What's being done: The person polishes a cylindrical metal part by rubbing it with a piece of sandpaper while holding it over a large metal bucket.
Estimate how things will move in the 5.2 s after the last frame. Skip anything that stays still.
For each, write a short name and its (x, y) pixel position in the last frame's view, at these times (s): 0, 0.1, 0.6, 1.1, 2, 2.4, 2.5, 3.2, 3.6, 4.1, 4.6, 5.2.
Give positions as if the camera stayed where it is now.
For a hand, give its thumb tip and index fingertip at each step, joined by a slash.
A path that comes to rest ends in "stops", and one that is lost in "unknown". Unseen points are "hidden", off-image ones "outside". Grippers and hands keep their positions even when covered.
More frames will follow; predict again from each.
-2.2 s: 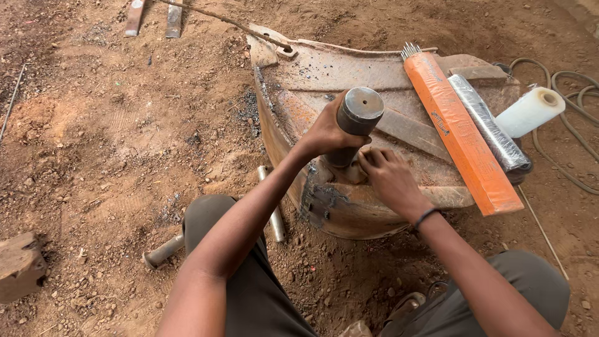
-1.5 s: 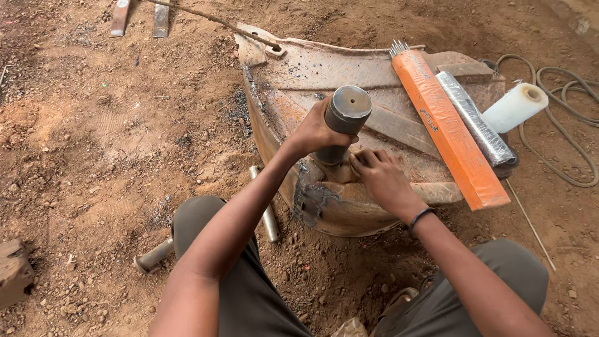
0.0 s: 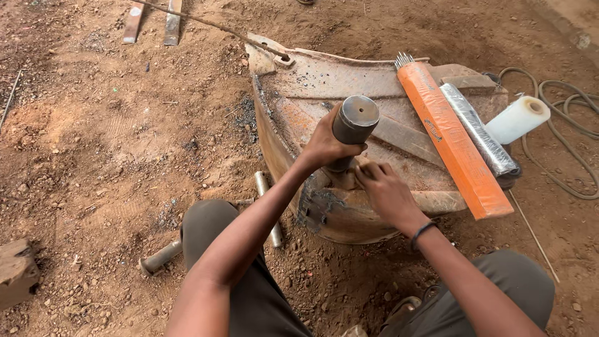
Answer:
piece of reddish-brown sandpaper: (360, 168) (358, 163) (360, 168) (358, 165) (362, 164) (359, 165) (360, 171) (361, 168) (361, 169) (368, 158) (365, 167) (366, 163)

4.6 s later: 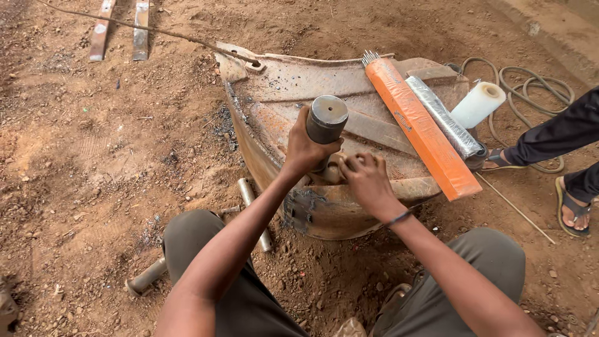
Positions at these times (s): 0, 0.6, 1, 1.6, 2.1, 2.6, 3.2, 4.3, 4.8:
left hand: (340, 141)/(321, 114) (340, 142)/(320, 113) (340, 143)/(322, 114) (341, 143)/(321, 116) (340, 139)/(320, 113) (342, 143)/(322, 113) (339, 145)/(323, 113) (341, 146)/(328, 109) (340, 145)/(331, 104)

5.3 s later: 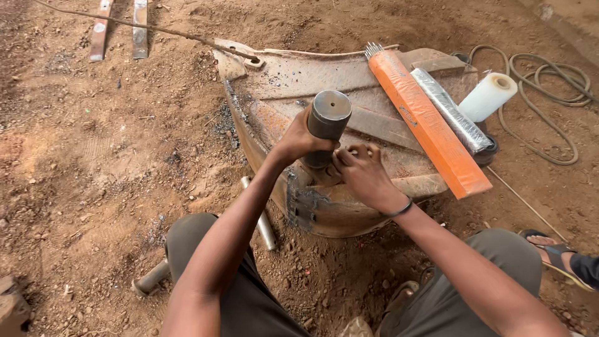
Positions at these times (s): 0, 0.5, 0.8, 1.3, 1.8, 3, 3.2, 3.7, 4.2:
piece of reddish-brown sandpaper: (344, 155) (344, 173) (344, 166) (348, 167) (347, 158) (382, 176) (382, 175) (374, 178) (353, 169)
left hand: (334, 150)/(333, 114) (333, 152)/(333, 113) (335, 152)/(334, 112) (337, 151)/(337, 112) (337, 149)/(338, 110) (340, 145)/(323, 108) (340, 143)/(320, 111) (342, 139)/(316, 117) (344, 147)/(318, 117)
right hand: (351, 181)/(339, 170) (350, 188)/(335, 174) (352, 180)/(337, 164) (349, 183)/(340, 166) (348, 178)/(340, 164) (391, 160)/(379, 159) (400, 153)/(385, 152) (369, 173)/(368, 164) (354, 178)/(345, 171)

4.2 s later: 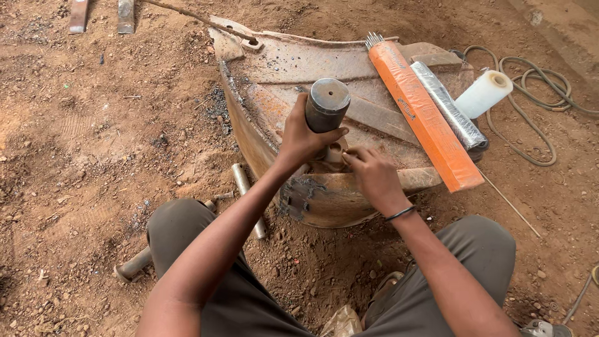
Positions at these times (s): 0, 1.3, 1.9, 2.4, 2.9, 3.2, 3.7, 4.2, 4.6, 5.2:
piece of reddish-brown sandpaper: (351, 155) (348, 148) (356, 157) (351, 139) (358, 150) (358, 144) (358, 148) (355, 146) (353, 143) (351, 137)
right hand: (352, 165)/(343, 157) (344, 161)/(344, 154) (348, 169)/(343, 151) (349, 166)/(347, 145) (352, 169)/(344, 147) (344, 167)/(344, 148) (364, 161)/(350, 143) (349, 156)/(358, 135) (341, 154)/(355, 144) (340, 147)/(354, 133)

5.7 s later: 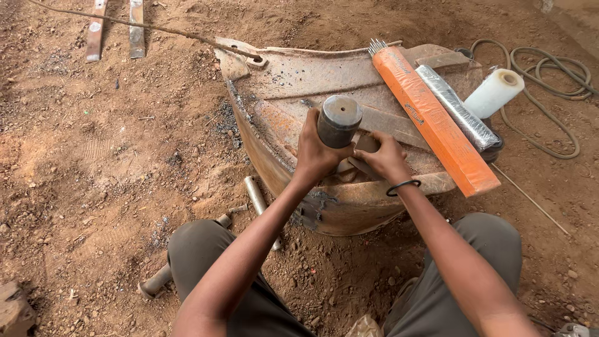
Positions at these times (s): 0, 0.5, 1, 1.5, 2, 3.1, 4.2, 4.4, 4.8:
piece of reddish-brown sandpaper: (366, 144) (363, 139) (365, 137) (363, 137) (364, 145) (364, 156) (362, 165) (362, 158) (358, 153)
right hand: (353, 155)/(366, 141) (353, 150)/(363, 136) (355, 144)/(363, 134) (352, 139)/(363, 131) (353, 151)/(372, 134) (361, 175)/(353, 155) (355, 165)/(373, 159) (354, 158)/(369, 153) (351, 145)/(361, 147)

